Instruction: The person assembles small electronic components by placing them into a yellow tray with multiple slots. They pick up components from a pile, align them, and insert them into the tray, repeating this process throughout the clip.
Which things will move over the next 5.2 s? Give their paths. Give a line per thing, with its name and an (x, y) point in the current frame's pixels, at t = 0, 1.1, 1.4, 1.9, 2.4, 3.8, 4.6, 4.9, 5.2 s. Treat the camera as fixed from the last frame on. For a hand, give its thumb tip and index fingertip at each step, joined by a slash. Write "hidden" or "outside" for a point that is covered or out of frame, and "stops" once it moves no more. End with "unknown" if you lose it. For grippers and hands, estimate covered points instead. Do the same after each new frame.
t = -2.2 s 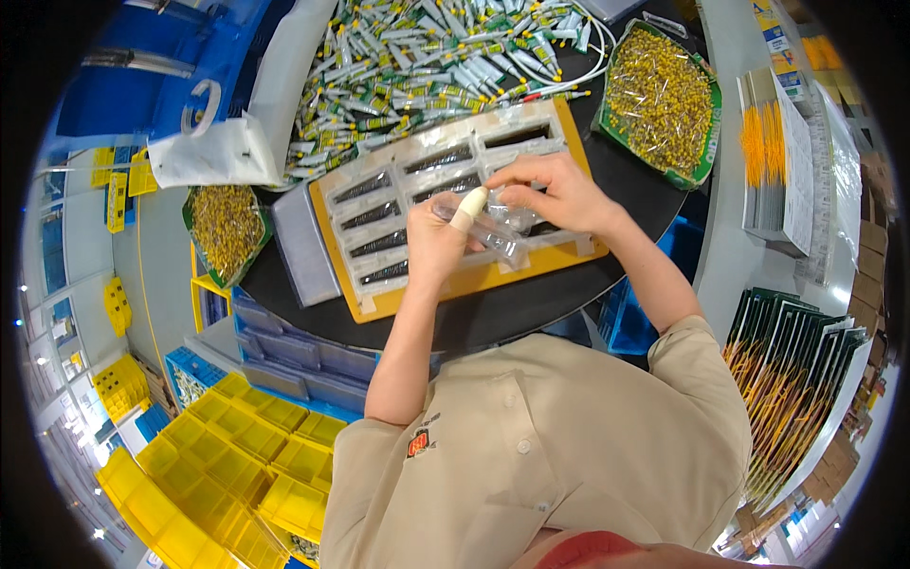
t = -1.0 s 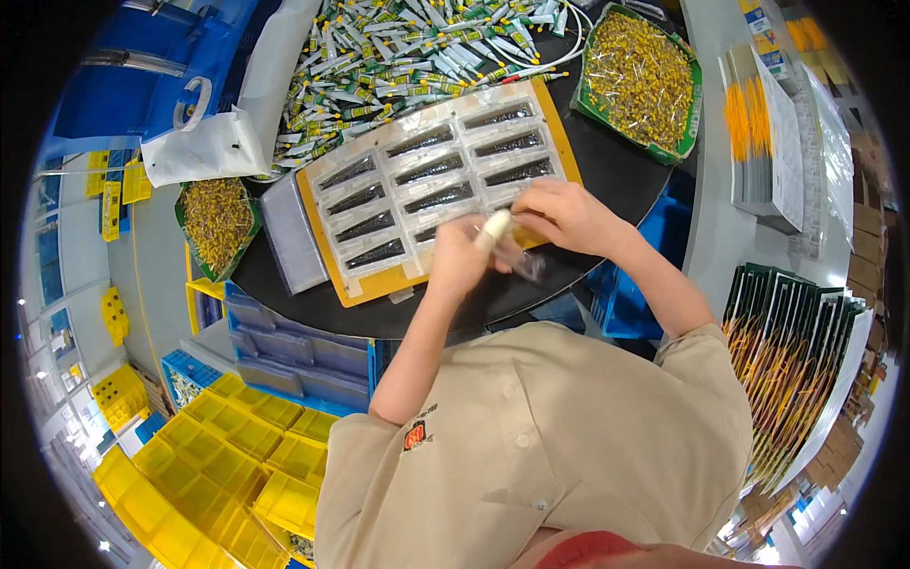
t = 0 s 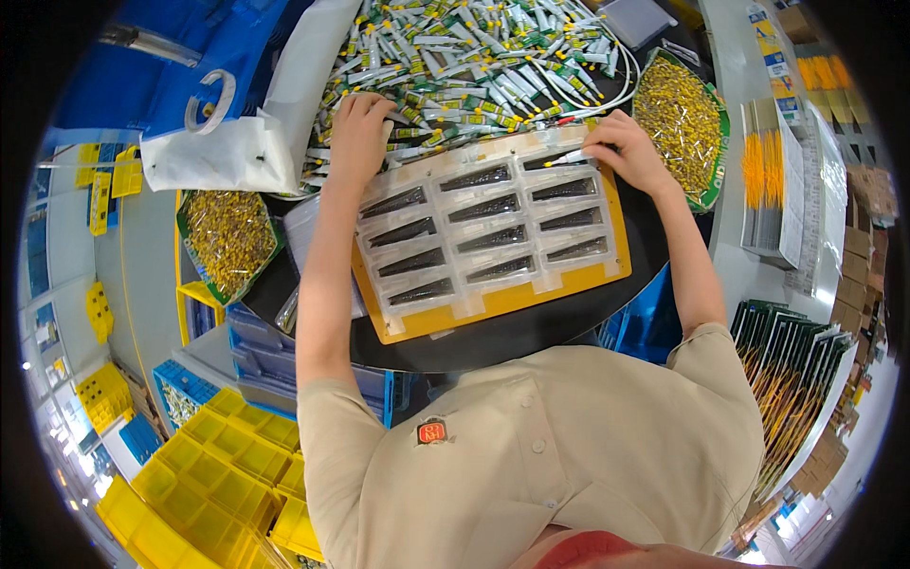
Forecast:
silver and green glue tube: hidden (399, 211) (411, 231) stops
silver and green glue tube: hidden hidden hidden hidden hidden hidden hidden (477, 62) (588, 216)
left hand: (383, 121)/(390, 106) (395, 220)/(394, 202) (405, 249)/(420, 232) (350, 130)/(345, 115) (410, 282)/(417, 266) (480, 284)/(498, 266) (457, 95)/(465, 88) (466, 86)/(475, 70) (579, 240)/(591, 227)
right hand: (585, 151)/(588, 144) (493, 111)/(495, 103) (419, 203)/(409, 198) (398, 136)/(402, 122) (465, 110)/(462, 103) (525, 250)/(510, 243) (591, 182)/(589, 175) (524, 67)/(527, 64) (514, 78)/(523, 68)

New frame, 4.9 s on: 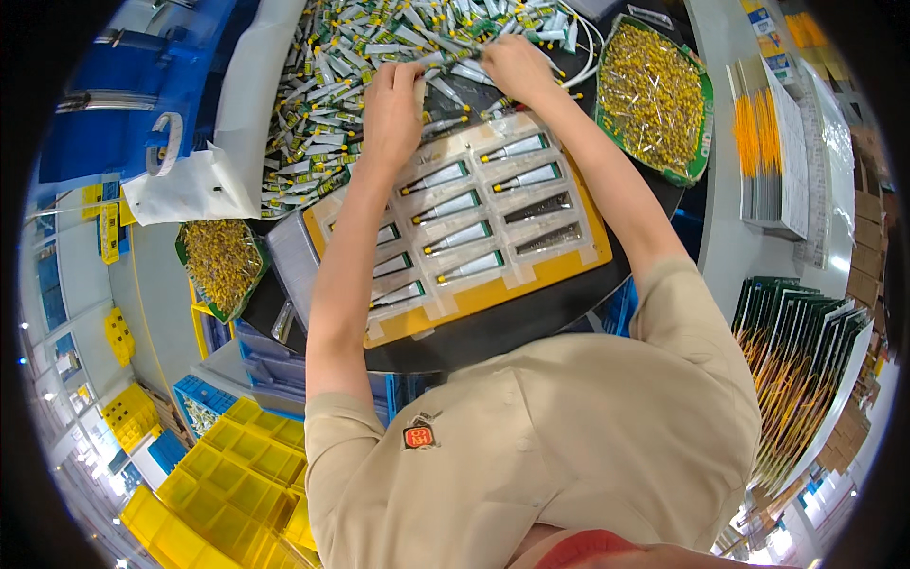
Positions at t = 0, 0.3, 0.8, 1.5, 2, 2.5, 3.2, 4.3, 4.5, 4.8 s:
silver and green glue tube: (424, 61) (557, 206) (554, 206) stops
left hand: (416, 87)/(422, 70) (549, 230)/(559, 214) (565, 231)/(540, 177) (462, 87)/(431, 41) (501, 96)/(495, 53) (567, 82)/(565, 45) (654, 101)/(672, 64) (647, 180)/(634, 153) (655, 178)/(636, 140) (663, 175)/(647, 127)
right hand: (480, 57)/(484, 53) (475, 69)/(484, 57) (549, 196)/(549, 190) (621, 93)/(614, 60) (621, 108)/(608, 89) (625, 105)/(621, 86) (653, 103)/(654, 92) (679, 141)/(683, 145) (678, 128)/(683, 135) (688, 131)/(686, 124)

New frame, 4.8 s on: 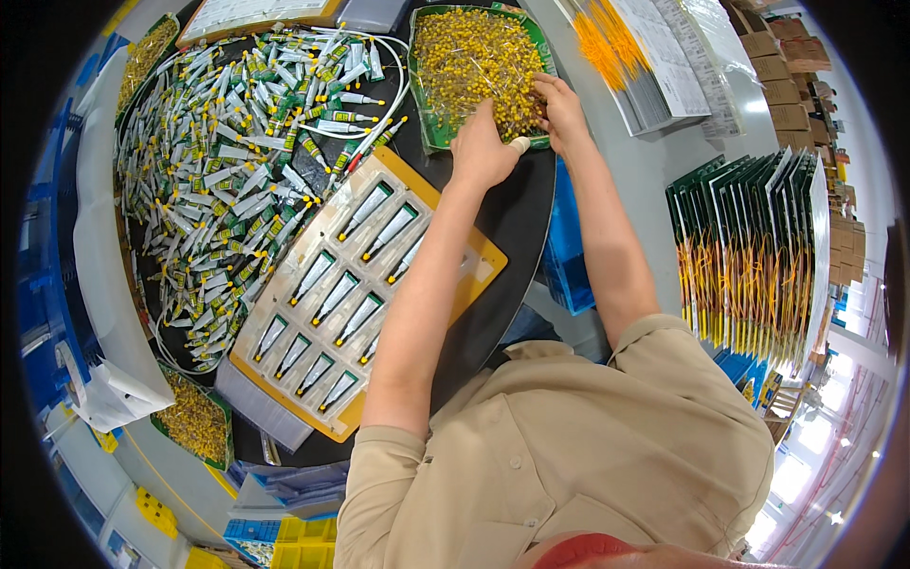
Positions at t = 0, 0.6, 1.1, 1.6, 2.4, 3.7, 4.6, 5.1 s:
bunch of yellow-capped nozzles: hidden hidden hidden hidden hidden (304, 317) (358, 278) (353, 373)
left hand: (526, 143)/(489, 105) (502, 83)/(477, 53) (492, 96)/(475, 57) (509, 63)/(497, 34) (493, 83)/(478, 58) (304, 336)/(301, 331) (352, 304)/(351, 291) (344, 389)/(339, 383)
right hand: (534, 82)/(531, 76) (487, 65)/(487, 30) (512, 67)/(498, 51) (525, 44)/(522, 35) (540, 47)/(536, 40) (356, 270)/(350, 266) (433, 240)/(415, 232) (365, 361)/(357, 356)

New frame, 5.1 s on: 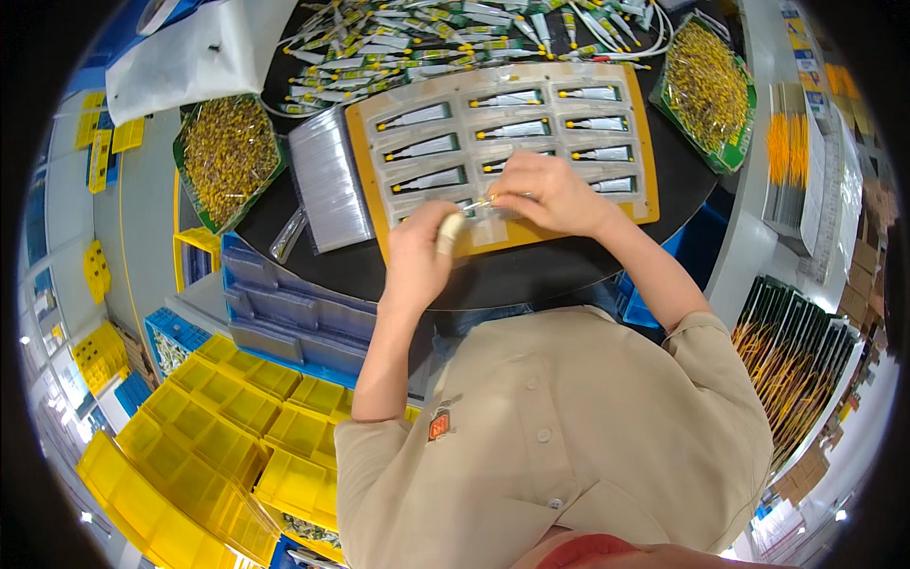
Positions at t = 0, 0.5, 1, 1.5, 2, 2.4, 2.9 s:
left hand: (450, 217)/(450, 208) (417, 191)/(429, 171) (432, 228)/(444, 205) (419, 214)/(428, 187) (438, 218)/(446, 203) (421, 183)/(429, 170) (433, 165)/(446, 148)
right hand: (499, 205)/(495, 194) (441, 131)/(438, 117) (537, 162)/(532, 149) (537, 184)/(531, 171) (546, 175)/(538, 158) (519, 91)/(520, 86) (623, 183)/(625, 171)

